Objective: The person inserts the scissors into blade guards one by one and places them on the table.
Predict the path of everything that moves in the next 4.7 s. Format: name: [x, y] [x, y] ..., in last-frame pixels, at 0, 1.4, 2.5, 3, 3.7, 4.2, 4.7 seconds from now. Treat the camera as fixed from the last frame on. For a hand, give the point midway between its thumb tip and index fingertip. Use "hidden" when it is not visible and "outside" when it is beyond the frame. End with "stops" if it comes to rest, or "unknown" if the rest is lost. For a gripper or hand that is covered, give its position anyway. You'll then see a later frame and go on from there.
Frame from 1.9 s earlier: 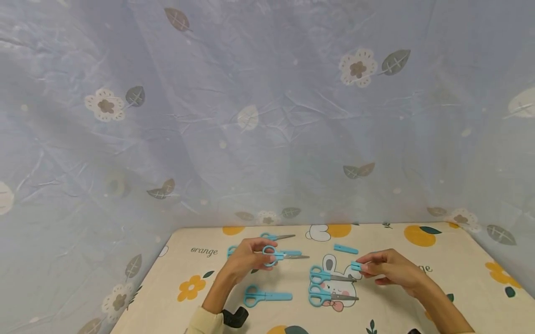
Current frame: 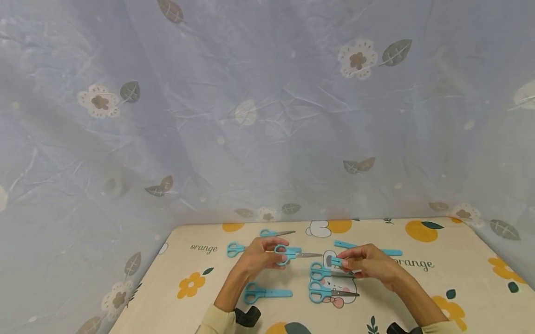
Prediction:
blue-handled scissors: [295, 255] [301, 261] [301, 260] [308, 261] [311, 261] stops
blue blade guard: [338, 262] [334, 263] [329, 265] stops
left hand: [288, 251] [292, 255] [294, 254] [300, 255] [303, 255] stops
right hand: [339, 260] [335, 261] [330, 262] stops

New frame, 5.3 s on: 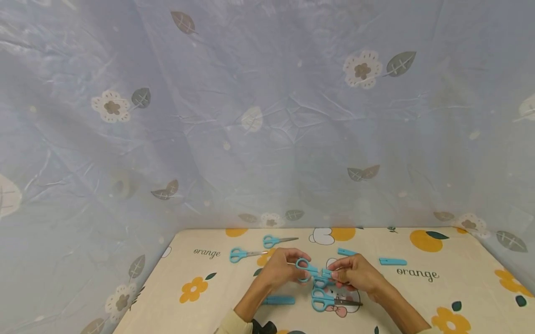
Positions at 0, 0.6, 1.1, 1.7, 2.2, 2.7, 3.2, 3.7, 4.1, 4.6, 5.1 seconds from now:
blue-handled scissors: [314, 271] [314, 271] [315, 273] [316, 273] [314, 273] [306, 271] [293, 269] [279, 274] [274, 277] stops
blue blade guard: [328, 274] [327, 273] [324, 275] [324, 275] [323, 275] [323, 275] [310, 271] [294, 276] [288, 280] [287, 280] [289, 276]
left hand: [309, 267] [309, 268] [312, 270] [311, 270] [310, 269] [300, 266] [287, 263] [274, 266] [269, 269] stops
right hand: [328, 271] [327, 271] [325, 273] [325, 273] [328, 272] [335, 273] [344, 276] [355, 278] [359, 281] stops

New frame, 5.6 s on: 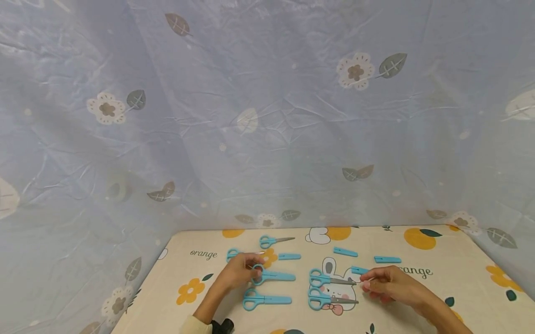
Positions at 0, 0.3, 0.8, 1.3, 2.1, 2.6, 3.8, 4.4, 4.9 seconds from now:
left hand: [263, 268] [260, 266] [255, 265] [250, 266] [239, 263] [235, 257] [235, 243] [236, 253] [237, 257]
right hand: [361, 280] [364, 280] [371, 281] [380, 277] [391, 272] [397, 266] [386, 250] [385, 260] [387, 265]

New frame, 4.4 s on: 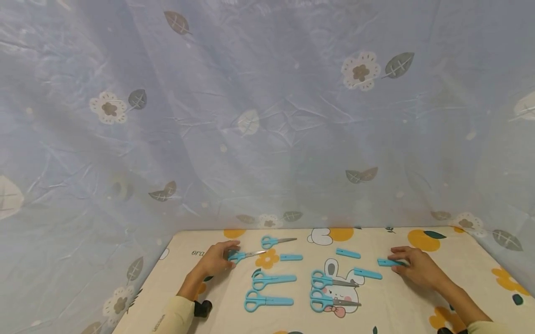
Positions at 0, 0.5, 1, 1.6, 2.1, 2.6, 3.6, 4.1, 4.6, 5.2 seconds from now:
blue-handled scissors: [244, 255] [242, 257] [243, 257] [241, 258] [245, 255] [256, 259] [264, 262] [267, 265] [269, 266] [277, 269]
blue blade guard: [390, 263] [392, 267] [392, 268] [395, 271] [387, 273] [374, 274] [370, 278] [368, 279] [368, 280] [363, 281]
left hand: [238, 253] [238, 257] [238, 256] [237, 251] [239, 250] [250, 254] [259, 257] [260, 259] [263, 260] [271, 263]
right hand: [388, 262] [390, 267] [391, 269] [392, 270] [385, 270] [377, 271] [371, 276] [369, 278] [369, 278] [364, 279]

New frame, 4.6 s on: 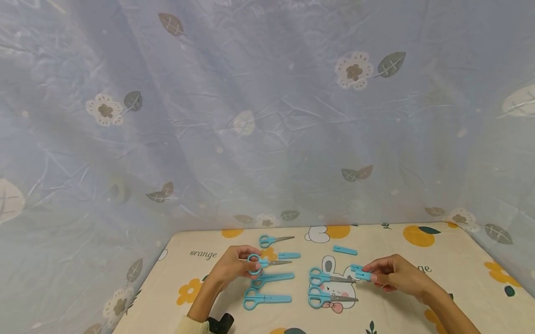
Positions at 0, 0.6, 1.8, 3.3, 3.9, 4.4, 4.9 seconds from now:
blue-handled scissors: [266, 263] [275, 266] [282, 263] [293, 263] [295, 267] [296, 267] [300, 271]
blue blade guard: [364, 276] [359, 277] [345, 273] [333, 270] [331, 269] [328, 272] [325, 275]
left hand: [261, 259] [268, 261] [276, 259] [287, 259] [288, 261] [288, 262] [293, 265]
right hand: [365, 274] [360, 276] [346, 270] [333, 268] [330, 267] [328, 268] [326, 271]

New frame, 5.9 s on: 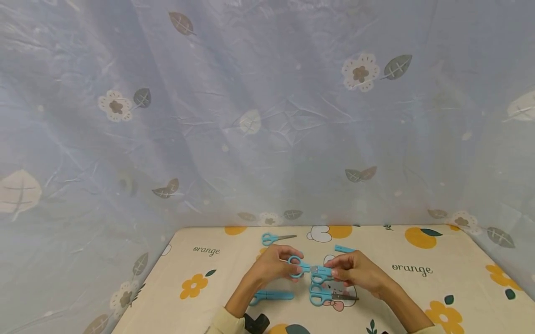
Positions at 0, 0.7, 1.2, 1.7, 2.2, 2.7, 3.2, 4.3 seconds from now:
blue-handled scissors: [308, 267] [310, 268] [311, 269] [312, 271] [313, 273] [313, 274] [311, 275] [295, 264]
blue blade guard: [326, 272] [326, 271] [326, 273] [325, 273] [322, 276] [321, 276] [321, 277] [312, 267]
left hand: [301, 263] [304, 264] [307, 266] [308, 267] [308, 270] [309, 271] [308, 272] [288, 259]

